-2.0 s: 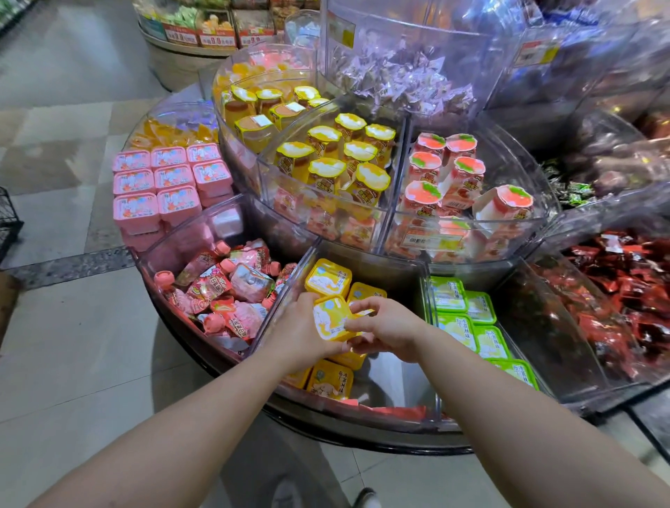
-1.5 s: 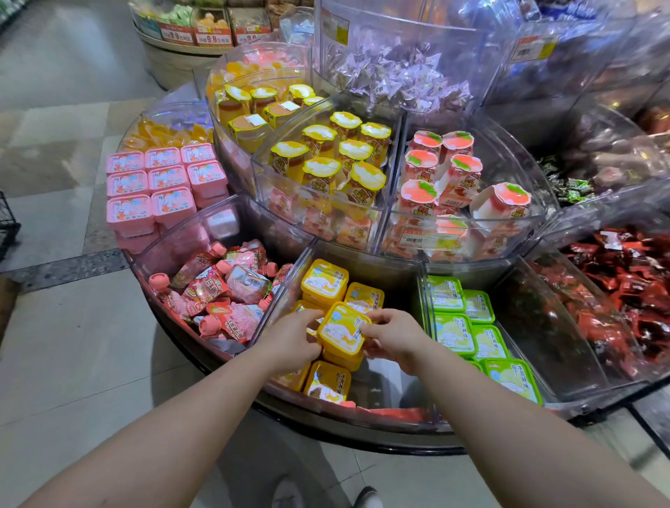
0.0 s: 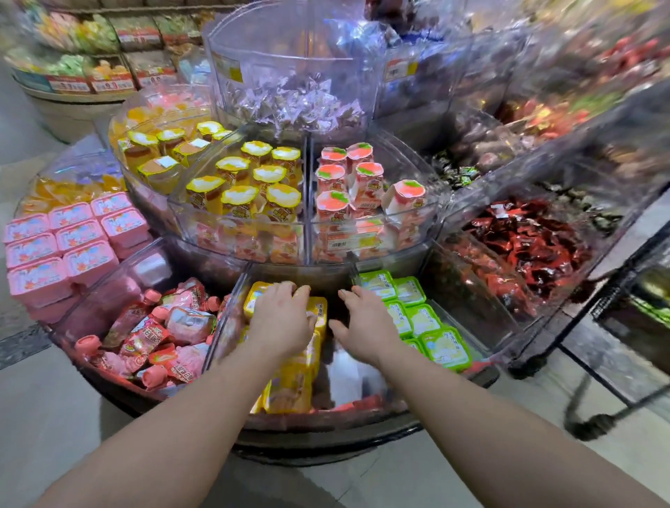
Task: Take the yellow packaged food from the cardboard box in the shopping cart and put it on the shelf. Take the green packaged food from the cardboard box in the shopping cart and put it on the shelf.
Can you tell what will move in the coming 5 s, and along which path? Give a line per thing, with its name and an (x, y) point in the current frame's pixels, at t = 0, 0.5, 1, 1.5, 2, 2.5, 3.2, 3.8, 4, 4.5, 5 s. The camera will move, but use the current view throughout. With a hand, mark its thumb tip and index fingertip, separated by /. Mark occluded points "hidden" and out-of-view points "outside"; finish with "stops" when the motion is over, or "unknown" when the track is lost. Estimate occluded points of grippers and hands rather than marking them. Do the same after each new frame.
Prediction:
green food tub: hidden hidden hidden (659, 321) (659, 321) (659, 321) outside (651, 321) (650, 320) (658, 320) outside
left hand: (317, 313)/(306, 286) (632, 297)/(608, 264) outside outside outside outside/(650, 292) outside/(657, 298) outside/(637, 306) (669, 329)/(636, 305) outside/(645, 306) outside
right hand: (329, 319)/(341, 287) (657, 305)/(667, 280) outside outside outside outside outside outside outside outside outside

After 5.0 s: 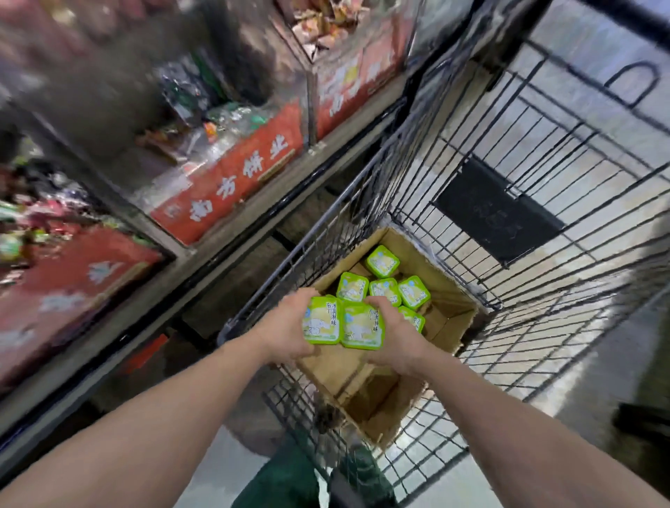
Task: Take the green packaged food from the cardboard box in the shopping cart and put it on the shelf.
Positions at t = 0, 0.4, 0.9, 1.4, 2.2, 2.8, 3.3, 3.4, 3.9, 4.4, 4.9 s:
green food tub: (321, 319) (201, 366) hidden hidden hidden hidden outside outside hidden hidden hidden
green food tub: (362, 326) (279, 341) outside hidden outside outside stops
left hand: (322, 355)/(321, 304) (226, 414)/(190, 321) outside unknown
right hand: (365, 356)/(364, 302) (288, 390)/(283, 302) outside unknown

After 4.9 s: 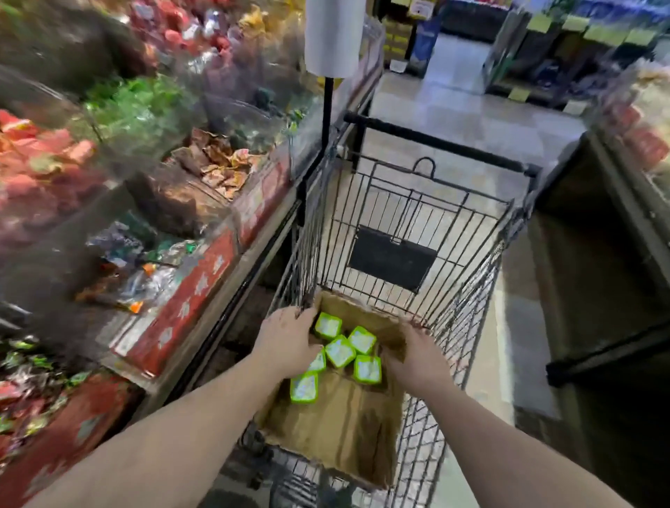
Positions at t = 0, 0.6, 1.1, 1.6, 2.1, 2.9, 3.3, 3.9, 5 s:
green food tub: (367, 369) (365, 369) (341, 370) (313, 383) (321, 364) (242, 417) hidden hidden hidden
green food tub: (361, 339) (361, 339) (361, 339) (361, 339) (371, 341) (303, 386) outside hidden hidden
left hand: (322, 344)/(313, 307) (334, 368)/(323, 338) (346, 384)/(336, 343) (322, 394)/(307, 361) (330, 380)/(312, 346) (261, 465)/(232, 399) unknown
right hand: (385, 358)/(397, 332) (368, 377)/(374, 346) (340, 375)/(341, 348) (356, 359)/(370, 333) (366, 357)/(379, 335) (310, 428)/(308, 352) outside unknown

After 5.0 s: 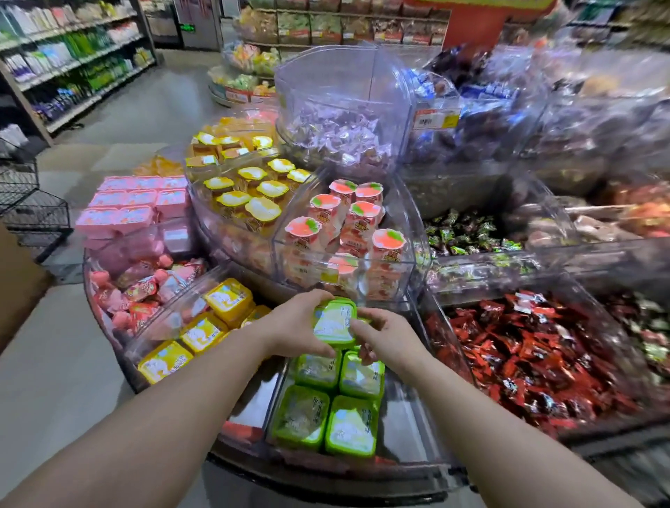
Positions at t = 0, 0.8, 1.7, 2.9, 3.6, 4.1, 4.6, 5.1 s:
left hand: (339, 353)/(335, 292) (359, 323)/(351, 285) outside outside outside outside outside outside
right hand: (351, 323)/(349, 313) (386, 324)/(406, 296) outside outside outside outside outside outside

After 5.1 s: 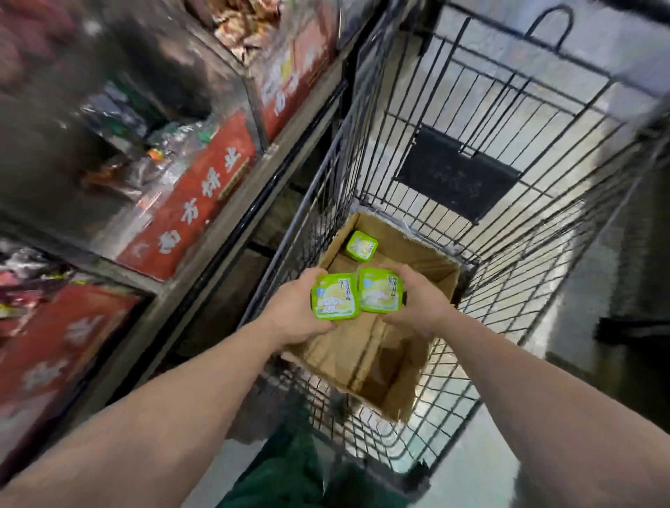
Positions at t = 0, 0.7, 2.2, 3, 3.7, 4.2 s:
green food tub: (335, 296) outside hidden hidden hidden hidden
green food tub: (379, 290) outside outside outside outside hidden
left hand: (341, 325)/(327, 277) outside unknown
right hand: (383, 319)/(377, 268) outside outside outside outside outside/(301, 432)

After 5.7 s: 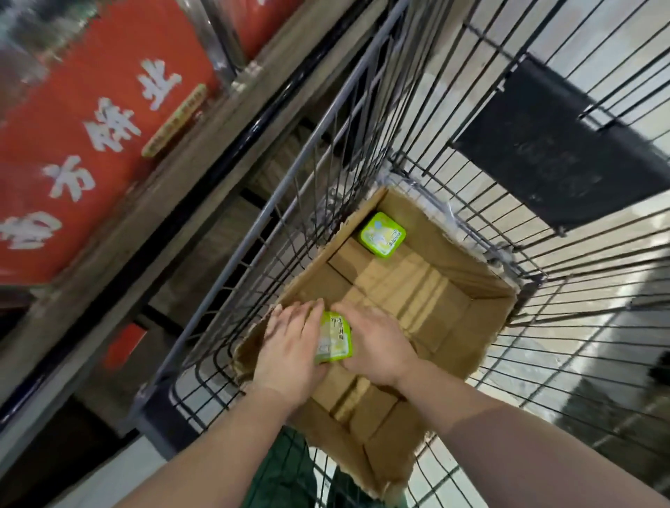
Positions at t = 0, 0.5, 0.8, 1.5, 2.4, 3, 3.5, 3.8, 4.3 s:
green food tub: (333, 337) (341, 323) (340, 318) (343, 332) outside hidden hidden hidden hidden
green food tub: (382, 235) (382, 235) (380, 234) (382, 284) outside hidden hidden hidden hidden
left hand: (324, 374)/(316, 306) (351, 343)/(330, 291) (348, 337)/(329, 290) (348, 362)/(335, 295) outside unknown
right hand: (339, 353)/(332, 305) (387, 286)/(402, 236) (373, 261)/(397, 227) (377, 313)/(397, 256) outside unknown

